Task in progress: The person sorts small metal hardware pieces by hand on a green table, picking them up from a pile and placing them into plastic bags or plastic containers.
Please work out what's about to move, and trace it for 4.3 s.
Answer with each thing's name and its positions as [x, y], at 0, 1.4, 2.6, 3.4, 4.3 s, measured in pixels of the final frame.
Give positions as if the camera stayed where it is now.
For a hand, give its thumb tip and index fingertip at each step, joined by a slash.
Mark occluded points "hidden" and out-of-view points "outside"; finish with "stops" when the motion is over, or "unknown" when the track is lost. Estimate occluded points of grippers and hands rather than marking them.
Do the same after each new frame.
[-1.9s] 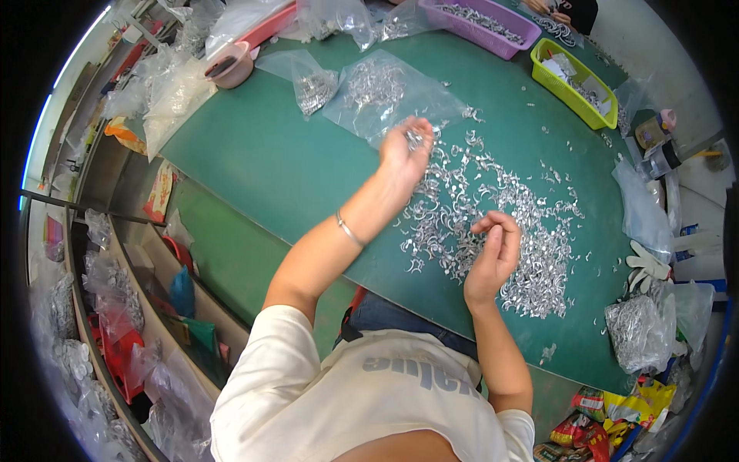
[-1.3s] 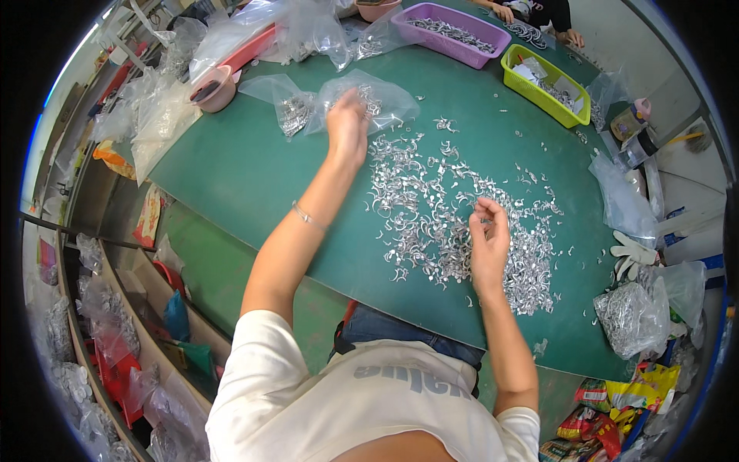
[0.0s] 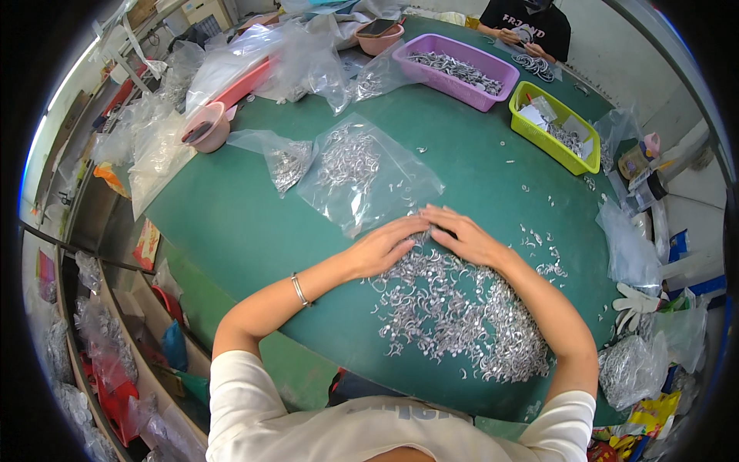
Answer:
pile of small curved metal pieces: [456, 306] [484, 309] [474, 319] [461, 311] [463, 319]
left hand: [411, 243]/[425, 224] [458, 234]/[472, 212] [452, 275]/[458, 247] [447, 343]/[469, 322] [394, 314]/[406, 287]
right hand: [431, 235]/[422, 216] [522, 263]/[507, 248] [548, 285]/[554, 259] [512, 285]/[510, 274] [554, 262]/[554, 258]

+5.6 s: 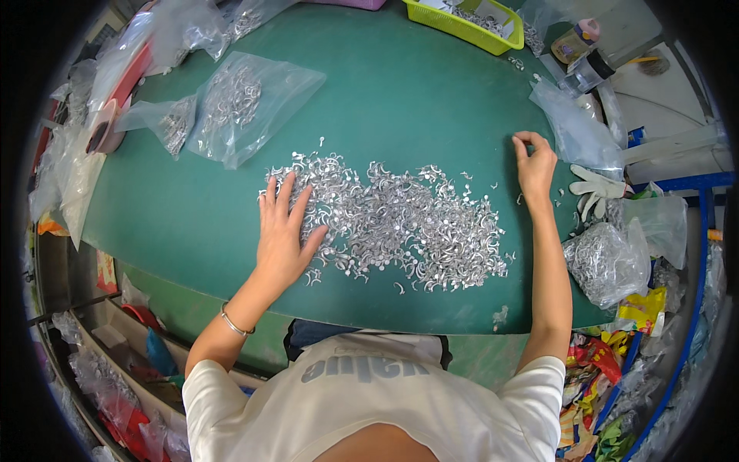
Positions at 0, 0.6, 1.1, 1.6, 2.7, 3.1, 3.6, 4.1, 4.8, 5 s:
small metal washers: [516, 139] [526, 134] [535, 64] [536, 77] [539, 77] [539, 77] [539, 77] [539, 77] hidden hidden
left hand: [319, 228]/[308, 188] [321, 229]/[307, 191] [316, 237]/[304, 197] [312, 237]/[302, 197] [306, 228]/[299, 192] [305, 223]/[304, 188] [282, 254]/[283, 225] [280, 279]/[269, 254] stops
right hand: [517, 140]/[519, 137] [524, 136]/[526, 133] [531, 67]/[535, 64] [535, 79]/[540, 79] [538, 99]/[546, 93] [444, 162]/[448, 133] [495, 123]/[494, 115] [501, 78]/[505, 69] [525, 60]/[524, 62] [537, 60]/[532, 60]

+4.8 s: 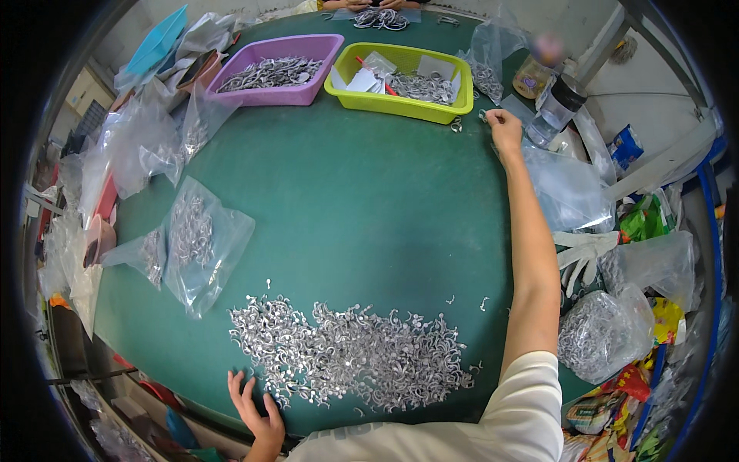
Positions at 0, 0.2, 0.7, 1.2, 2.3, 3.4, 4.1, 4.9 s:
pile of small curved metal pieces: [349, 353] [349, 353] [349, 353] [349, 353] [349, 353] [349, 353] [349, 353] [345, 335]
silver metal ring: [484, 115] [489, 111] [484, 117] [448, 134] [496, 119] hidden [495, 122] hidden
small metal clasp: [456, 126] [456, 126] [456, 126] [456, 126] [456, 126] [461, 126] [487, 137] hidden
left hand: [262, 397]/[252, 380] [265, 397]/[253, 380] [266, 396]/[255, 381] [268, 396]/[257, 381] [268, 397]/[255, 382] [269, 397]/[256, 381] [269, 396]/[258, 380] [318, 370]/[323, 357]
right hand: [485, 112]/[484, 114] [497, 111]/[491, 112] [492, 120]/[488, 117] [459, 139]/[458, 128] [501, 121]/[498, 113] [453, 129]/[460, 114] [489, 139]/[487, 133] [424, 374]/[423, 369]

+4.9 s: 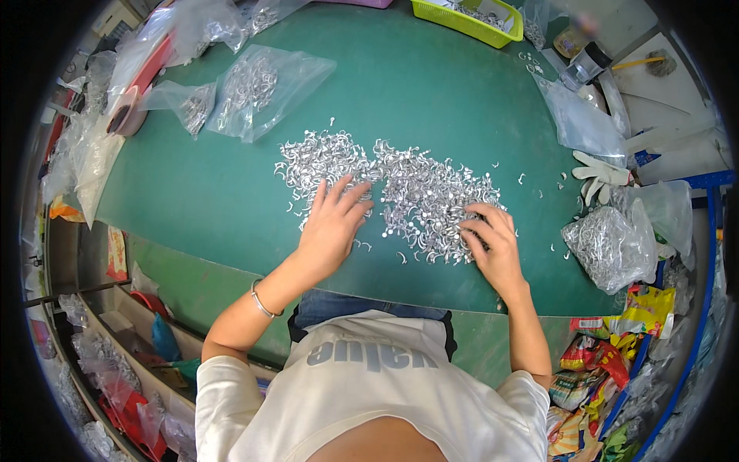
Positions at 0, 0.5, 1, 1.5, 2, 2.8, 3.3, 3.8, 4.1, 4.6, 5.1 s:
small bunch of curved metal pieces: hidden hidden hidden hidden hidden hidden hidden hidden hidden [519, 226] [506, 238]
left hand: [359, 221]/[370, 203] [405, 204]/[425, 177] [426, 220]/[441, 204] [446, 224]/[450, 213] [446, 219]/[452, 213] [444, 228]/[452, 226] [432, 251]/[437, 236] [467, 221]/[468, 210] [467, 224]/[471, 216] [467, 226]/[472, 219] [465, 218]/[469, 213]
right hand: [465, 235]/[467, 226] [472, 220]/[473, 212] [482, 230]/[487, 223] [491, 225]/[494, 224] [487, 224]/[493, 223] [481, 212]/[484, 205] [490, 214]/[494, 211] [497, 222]/[499, 217] [495, 225]/[497, 221] [522, 226]/[517, 217] [493, 234]/[498, 229]

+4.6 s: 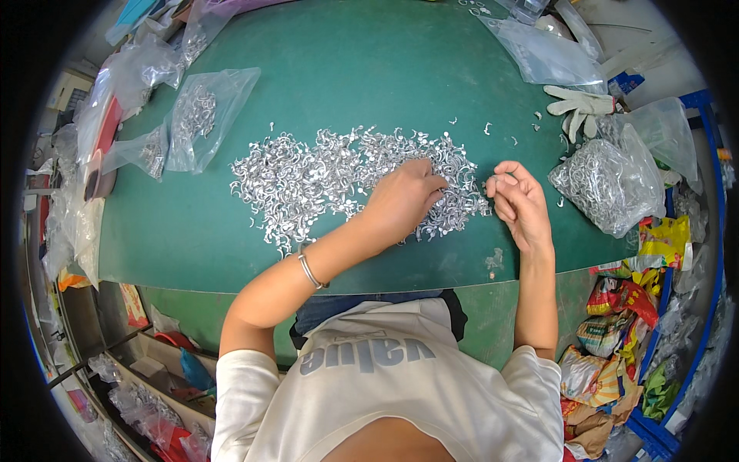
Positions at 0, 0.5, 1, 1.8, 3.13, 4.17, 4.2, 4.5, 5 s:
handful of curved metal pieces: hidden hidden [410, 172] [412, 186] [387, 193] [413, 238] [419, 241] [423, 260] [403, 249]
small bunch of curved metal pieces: [494, 181] [484, 198] [486, 198] [485, 190] [503, 189] [504, 206] [499, 216] [437, 255] hidden
left hand: [436, 195]/[440, 186] [431, 188]/[434, 181] [409, 158]/[415, 158] [412, 179]/[422, 177] [398, 178]/[418, 164] [421, 211]/[444, 217] [425, 213]/[450, 221] [431, 221]/[456, 231] [409, 229]/[433, 228]
right hand: [497, 181]/[490, 172] [469, 197]/[473, 191] [469, 196]/[472, 192] [472, 184]/[482, 184] [503, 183]/[497, 184] [485, 209]/[482, 206] [479, 217]/[476, 214] [439, 275]/[434, 267] [476, 216]/[478, 203]

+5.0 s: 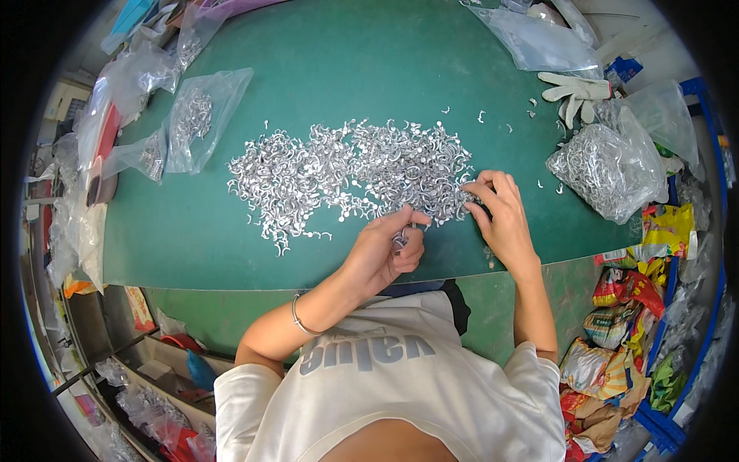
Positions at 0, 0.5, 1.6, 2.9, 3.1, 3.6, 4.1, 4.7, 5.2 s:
handful of curved metal pieces: [400, 240] [399, 242] [397, 241] [427, 177] [409, 164] [398, 179] [401, 182] [405, 187] hidden
small bunch of curved metal pieces: hidden [473, 199] [494, 182] [489, 193] [490, 195] [491, 186] [491, 192] stops
left hand: [405, 219]/[429, 218] [405, 224]/[429, 215] [405, 217]/[424, 230] [437, 181]/[433, 175] [435, 170]/[435, 175] [418, 177]/[426, 175] [439, 199]/[437, 190] [411, 167]/[418, 176] [443, 208]/[446, 196]
right hand: [474, 206]/[475, 192] [477, 206]/[479, 194] [489, 186]/[489, 177] [484, 201]/[484, 186] [485, 202]/[489, 190] [466, 218]/[471, 207] [493, 198]/[491, 181] [495, 193]/[488, 178] [499, 192]/[499, 194]

